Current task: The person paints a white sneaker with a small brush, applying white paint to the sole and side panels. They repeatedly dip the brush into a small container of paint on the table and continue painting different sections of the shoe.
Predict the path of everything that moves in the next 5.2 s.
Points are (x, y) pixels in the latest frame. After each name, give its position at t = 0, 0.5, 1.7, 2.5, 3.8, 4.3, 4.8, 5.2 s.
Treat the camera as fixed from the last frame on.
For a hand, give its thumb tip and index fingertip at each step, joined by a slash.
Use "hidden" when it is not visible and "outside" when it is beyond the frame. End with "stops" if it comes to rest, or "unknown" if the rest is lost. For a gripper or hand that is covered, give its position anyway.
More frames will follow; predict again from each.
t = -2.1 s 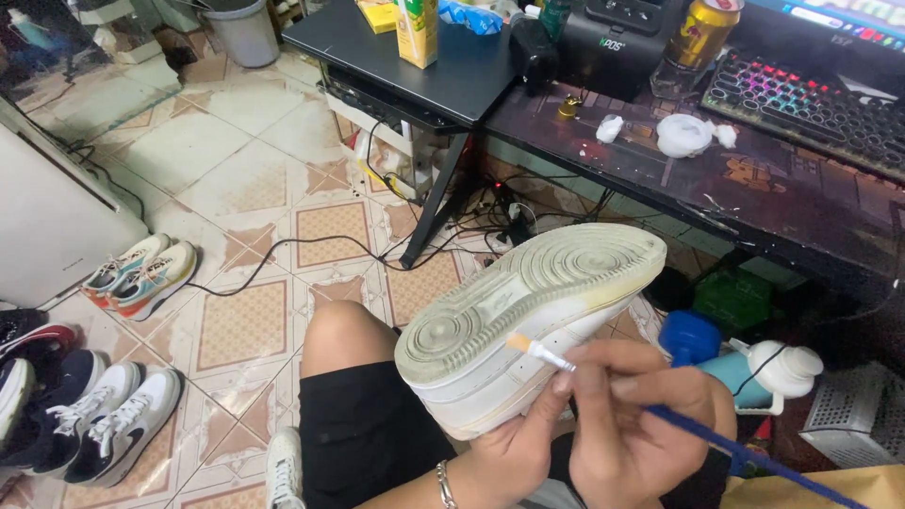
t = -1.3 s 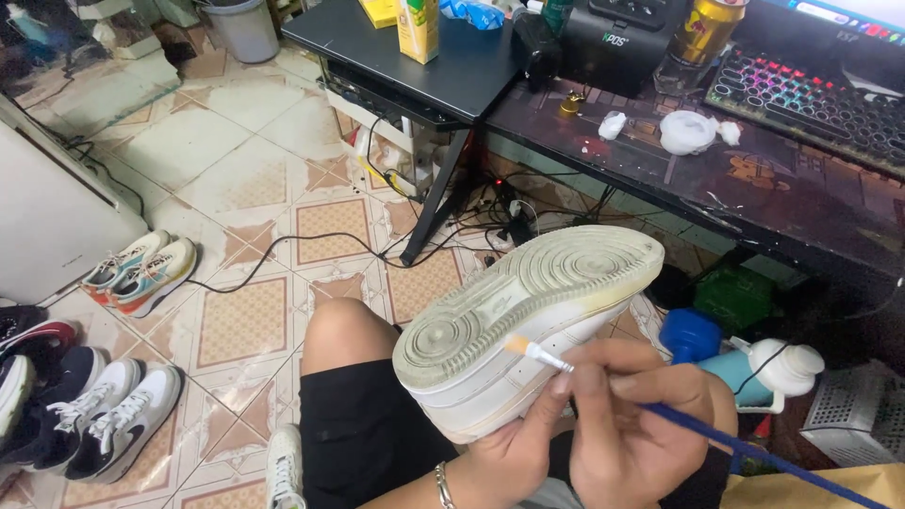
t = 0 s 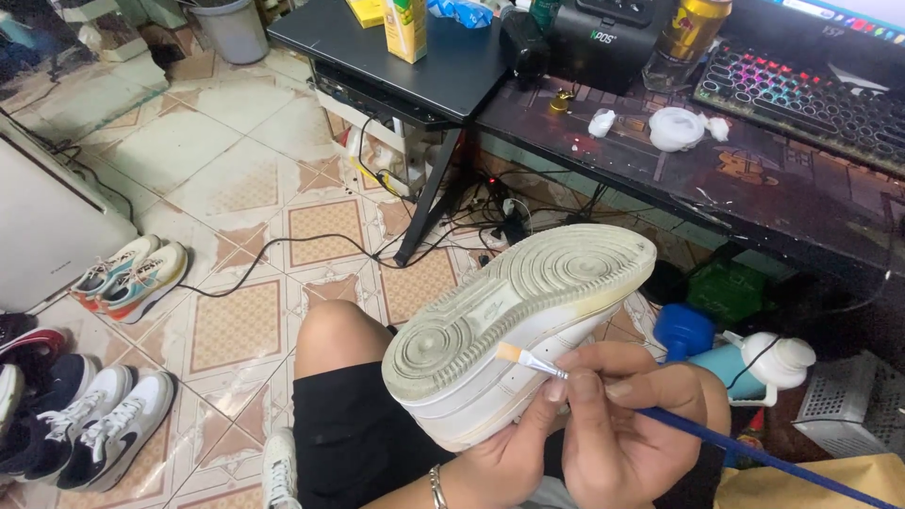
white sneaker: (509, 328) (507, 329) (499, 329) (495, 331) (491, 334) (475, 326) (472, 253) (478, 252)
blue-handled paintbrush: (679, 423) (680, 423) (681, 430) (690, 431) (700, 434) (760, 393) (804, 85) (751, 61)
left hand: (554, 387)/(566, 335) (552, 388)/(568, 340) (545, 385)/(551, 338) (542, 386)/(542, 339) (534, 388)/(516, 349) (518, 374)/(479, 332) (490, 307)/(472, 298) (489, 239)/(468, 250)
right hand: (581, 367)/(607, 396) (597, 354)/(624, 394) (624, 364)/(656, 403) (630, 358)/(658, 401) (625, 355)/(654, 393) (708, 320)/(706, 357) (682, 85)/(718, 79) (637, 91)/(659, 84)

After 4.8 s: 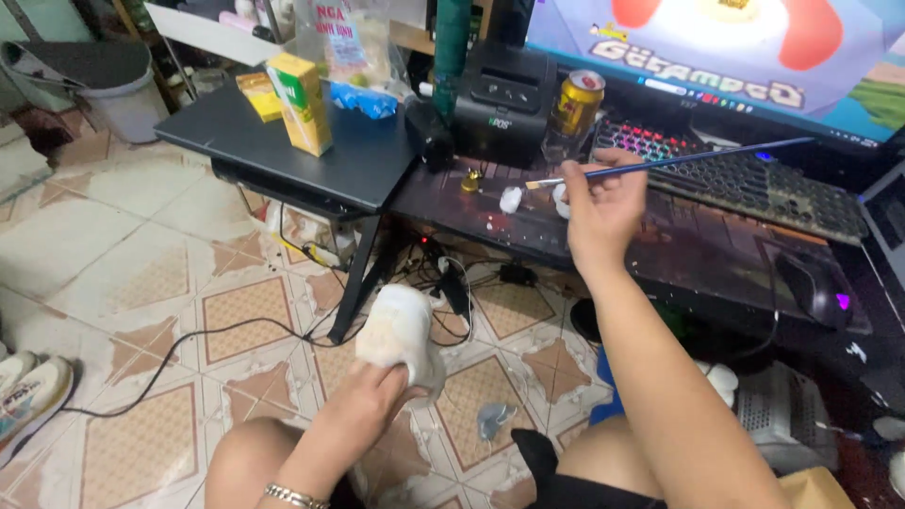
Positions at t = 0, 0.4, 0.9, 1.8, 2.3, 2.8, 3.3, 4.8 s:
white sneaker: (399, 339) (407, 333) (431, 360) (416, 345) (407, 334) stops
blue-handled paintbrush: (667, 161) (622, 141) (624, 136) (629, 218) (520, 371) (503, 381) (506, 384) (505, 374)
left hand: (424, 396)/(404, 389) (417, 318)/(396, 332) (426, 310)/(425, 326) (425, 287)/(398, 307) (426, 286)/(398, 301) (428, 285)/(407, 304) (427, 289)/(405, 305) (439, 297)/(406, 311)
right hand: (569, 163)/(598, 158) (533, 169)/(551, 162) (532, 168)/(551, 160) (590, 195)/(619, 202) (458, 372)/(478, 374) (443, 380)/(462, 384) (442, 377)/(457, 381) (445, 372)/(461, 375)

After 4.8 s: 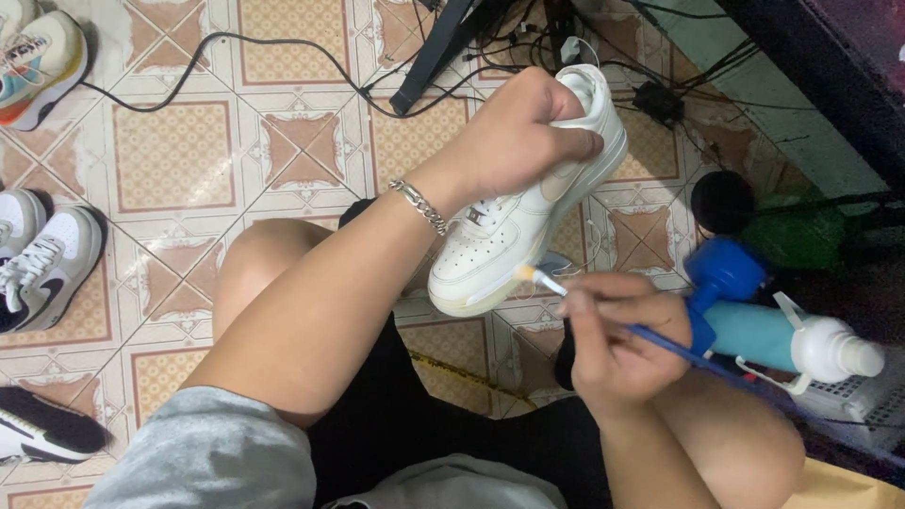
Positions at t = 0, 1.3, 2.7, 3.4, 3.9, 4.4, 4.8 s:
white sneaker: (530, 201) (536, 210) (529, 202) (532, 200) (534, 203) (541, 209) (544, 215)
blue-handled paintbrush: (690, 356) (702, 370) (698, 386) (704, 392) (704, 388) (721, 367) (711, 361)
left hand: (608, 147)/(546, 156) (609, 160)/(545, 162) (594, 141)/(532, 148) (594, 140)/(531, 146) (598, 141)/(529, 146) (608, 159)/(535, 164) (608, 170)/(531, 163)
right hand: (578, 291)/(604, 310) (590, 305)/(613, 326) (587, 310)/(609, 333) (581, 319)/(614, 335) (572, 313)/(602, 331) (603, 295)/(631, 319) (592, 305)/(622, 324)

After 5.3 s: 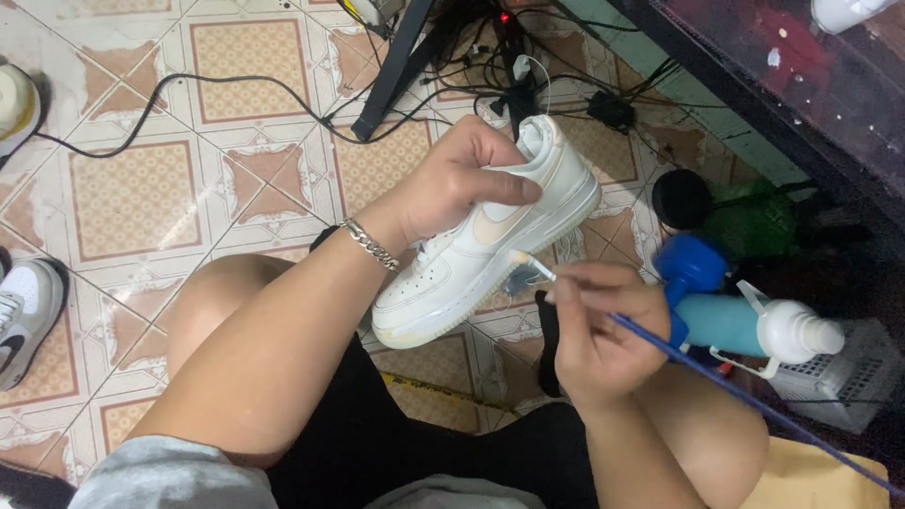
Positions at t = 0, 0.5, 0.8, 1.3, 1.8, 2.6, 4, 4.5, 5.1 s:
white sneaker: (488, 238) (486, 242) (483, 245) (480, 248) (479, 227) (481, 196) (507, 246) (515, 225) (509, 202)
blue-handled paintbrush: (676, 353) (672, 368) (674, 373) (673, 375) (770, 354) outside outside outside (742, 353)
left hand: (537, 192)/(526, 205) (535, 193)/(521, 207) (536, 195)/(518, 211) (533, 197)/(520, 213) (513, 162)/(505, 172) (462, 103)/(437, 149) (525, 187)/(487, 167) (550, 222)/(483, 175) (534, 194)/(464, 174)
right hand: (560, 280)/(574, 297) (550, 283)/(571, 306) (550, 286)/(568, 309) (567, 278)/(581, 311) (717, 251)/(725, 290) outside outside outside (629, 263)/(656, 298)

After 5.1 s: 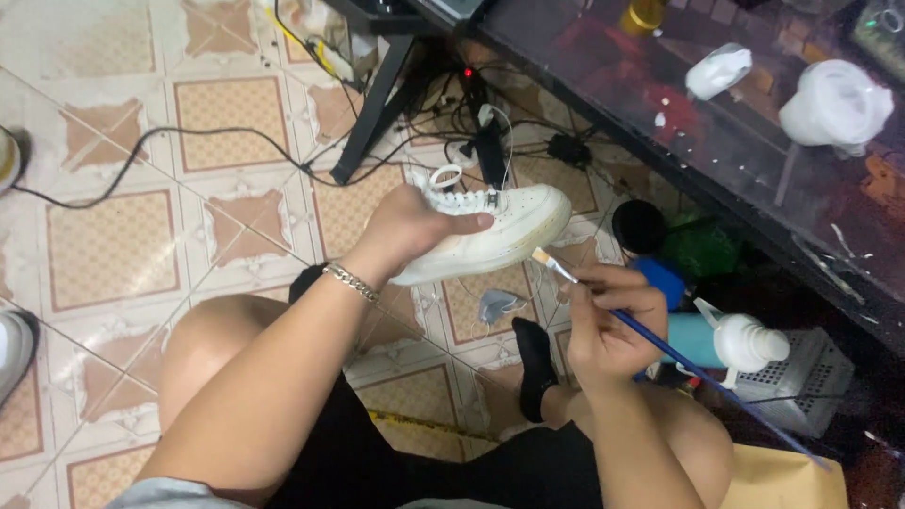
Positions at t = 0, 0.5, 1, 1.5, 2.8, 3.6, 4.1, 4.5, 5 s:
blue-handled paintbrush: (669, 349) (627, 354) (621, 355) (620, 361) (626, 356) (649, 346) (649, 348) (661, 353) (628, 371)
right hand: (574, 279)/(598, 308) (536, 271)/(553, 297) (535, 274)/(548, 303) (538, 272)/(549, 301) (540, 271)/(549, 298) (548, 258)/(558, 284) (567, 256)/(573, 280) (572, 259)/(577, 282) (533, 282)/(541, 307)

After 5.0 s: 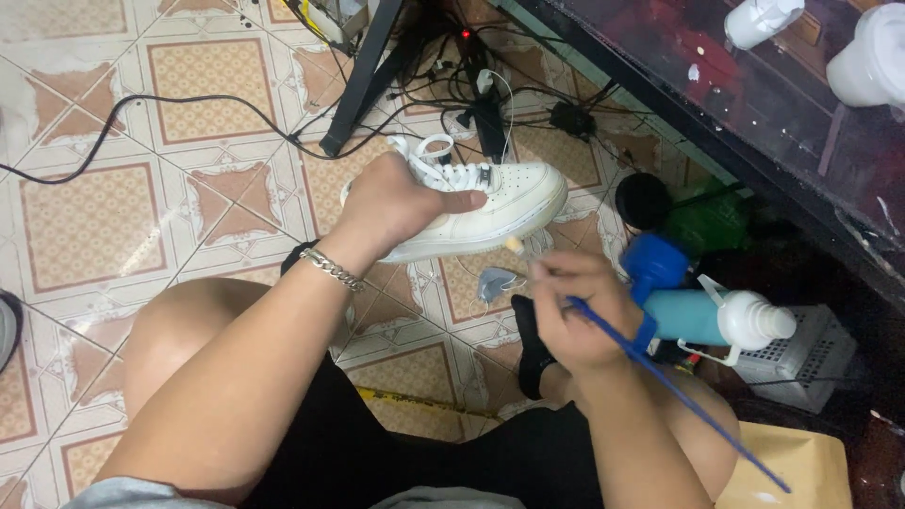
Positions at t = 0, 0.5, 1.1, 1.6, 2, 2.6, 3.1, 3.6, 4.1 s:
blue-handled paintbrush: (636, 353) (624, 356) (624, 368) (619, 369) (634, 364) (649, 365) (646, 359) (665, 343) (672, 342)
right hand: (535, 259)/(544, 286) (533, 253)/(538, 269) (538, 264)/(539, 291) (538, 261)/(538, 290) (544, 258)/(546, 284) (556, 255)/(558, 286) (549, 261)/(553, 284) (576, 239)/(578, 267) (566, 245)/(567, 275)

